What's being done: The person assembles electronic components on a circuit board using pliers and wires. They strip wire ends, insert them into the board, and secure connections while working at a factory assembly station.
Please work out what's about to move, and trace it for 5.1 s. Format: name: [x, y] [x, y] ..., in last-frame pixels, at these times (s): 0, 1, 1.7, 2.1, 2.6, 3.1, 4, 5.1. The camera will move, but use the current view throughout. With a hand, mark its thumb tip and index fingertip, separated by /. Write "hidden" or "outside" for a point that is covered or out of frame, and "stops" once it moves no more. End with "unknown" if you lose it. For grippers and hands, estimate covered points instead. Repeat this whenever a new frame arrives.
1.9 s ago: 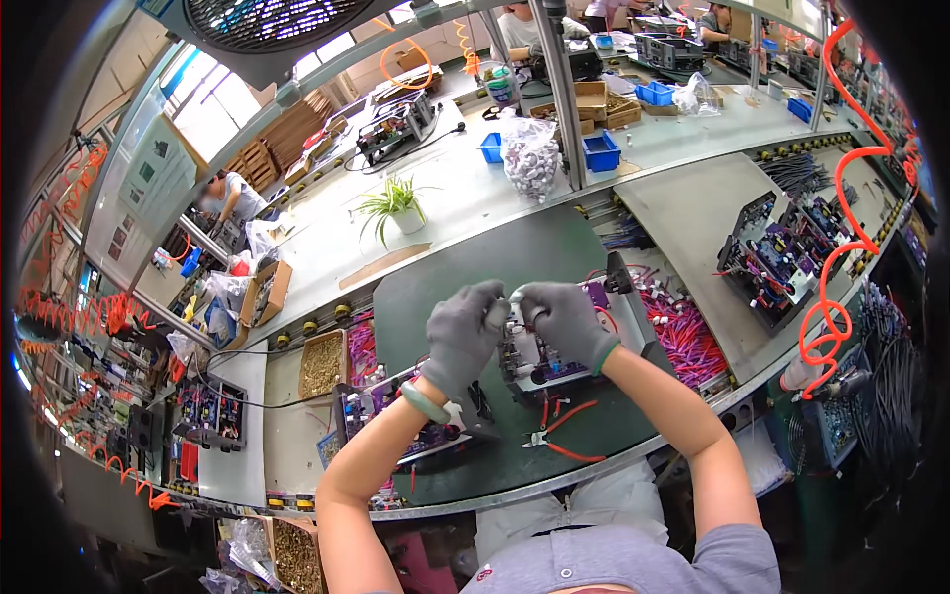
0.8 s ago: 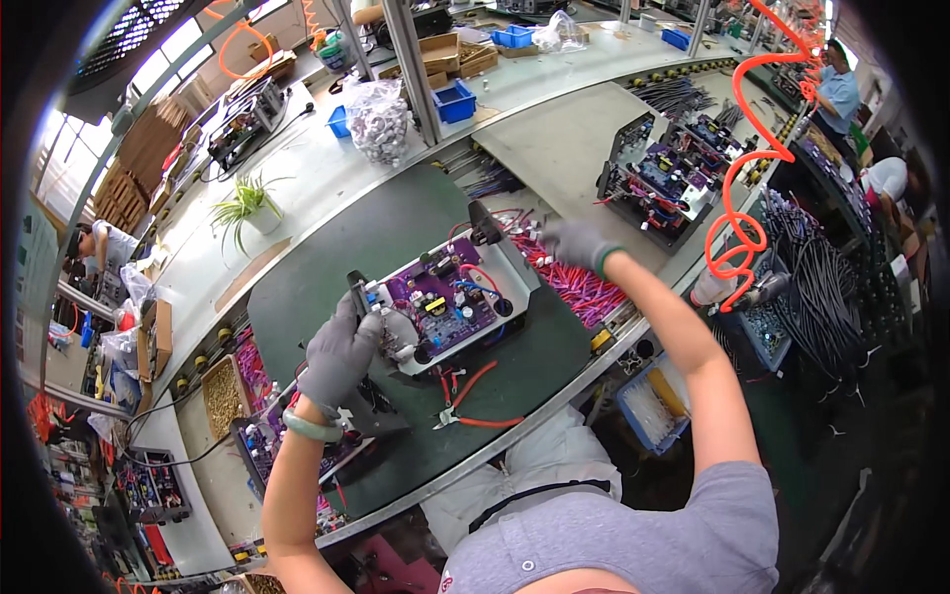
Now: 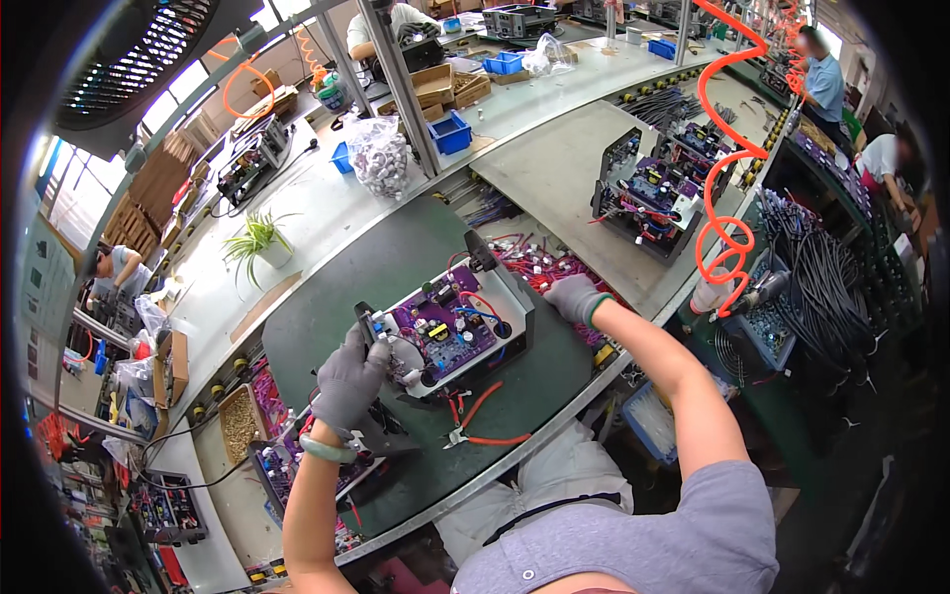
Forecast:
red wire with pink terminal sleeves: [552, 288] [450, 280] [436, 258] [428, 253] [435, 272] [463, 287] [476, 275] [432, 271]
red wire with pink terminal sleeves: [552, 288] [496, 280] [481, 269] [484, 289] [482, 293] hidden hidden [453, 270]
left hand: [380, 345]/[363, 326] [479, 314]/[499, 318] [448, 302]/[449, 303] [427, 278]/[424, 284] [444, 297]/[440, 289] [462, 317]/[453, 317] [467, 315]/[461, 316] [455, 297]/[448, 299]
right hand: [557, 301]/[551, 299] [502, 205]/[493, 194] [459, 305]/[455, 295] [478, 298]/[474, 294] [483, 296]/[474, 293] [484, 302]/[469, 302] [493, 299]/[476, 298] [457, 285]/[462, 279]

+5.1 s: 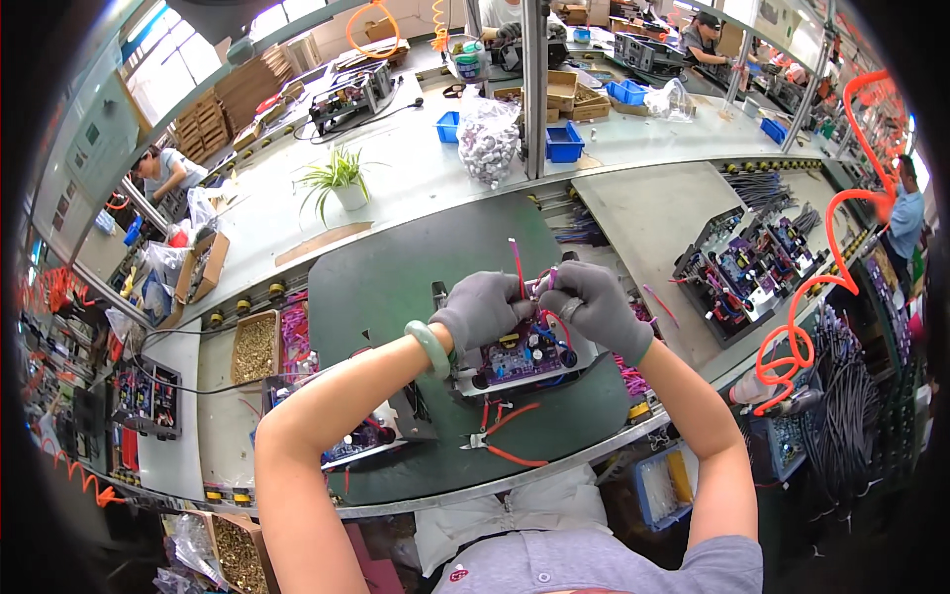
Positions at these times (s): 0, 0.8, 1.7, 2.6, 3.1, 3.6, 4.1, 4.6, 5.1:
red wire with pink terminal sleeves: [520, 273] [541, 286] hidden [566, 281] [568, 282] [565, 285] [552, 291] [551, 297] [550, 304]
red wire with pink terminal sleeves: [545, 282] [555, 282] hidden [569, 286] [572, 284] [570, 284] hidden hidden hidden
left hand: [534, 307]/[524, 306] [519, 323]/[524, 312] [581, 298]/[576, 293] [558, 296]/[551, 297] [554, 291]/[548, 287] [549, 294]/[545, 290] [544, 295]/[538, 288] [547, 285]/[542, 279] [544, 291]/[537, 288]
right hand: [544, 297]/[551, 293] [547, 296]/[555, 291] [587, 283]/[587, 275] [590, 276]/[584, 268] [585, 284]/[583, 274] [579, 287]/[580, 278] [577, 288]/[577, 276] [575, 286]/[575, 282] [574, 290]/[576, 285]

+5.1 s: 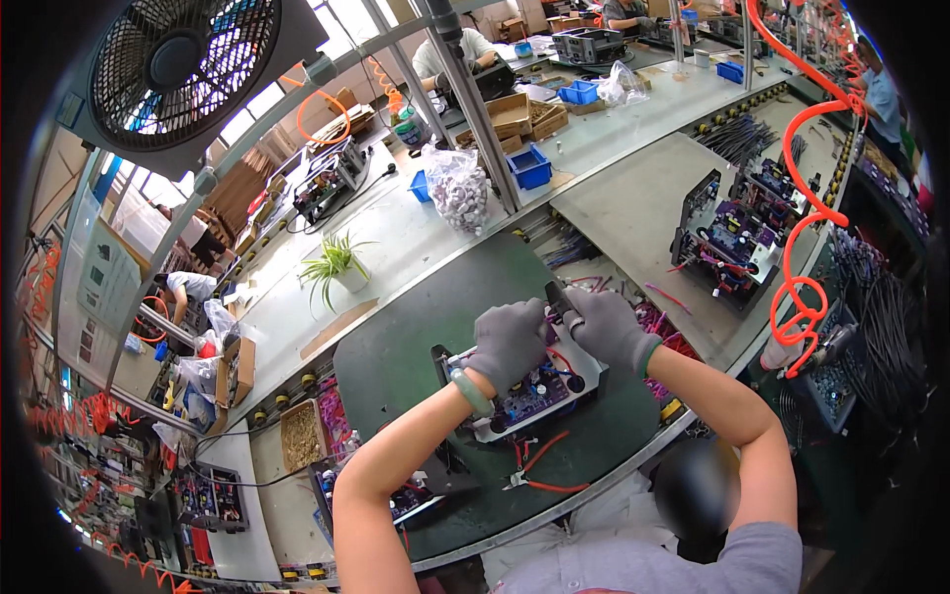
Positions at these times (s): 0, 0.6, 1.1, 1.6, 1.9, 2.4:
red wire with pink terminal sleeves: [669, 298] [669, 298] [669, 298] [669, 298] [649, 358] [587, 294]
left hand: [542, 324]/[535, 323] [549, 316]/[542, 317] [549, 321]/[546, 316] [485, 374]/[477, 348] [465, 395]/[457, 369] [468, 393]/[463, 366]
right hand: [570, 314]/[572, 308] [584, 302]/[571, 293] [576, 304]/[564, 294] [673, 311]/[671, 291] [649, 353]/[647, 349] [601, 302]/[600, 297]

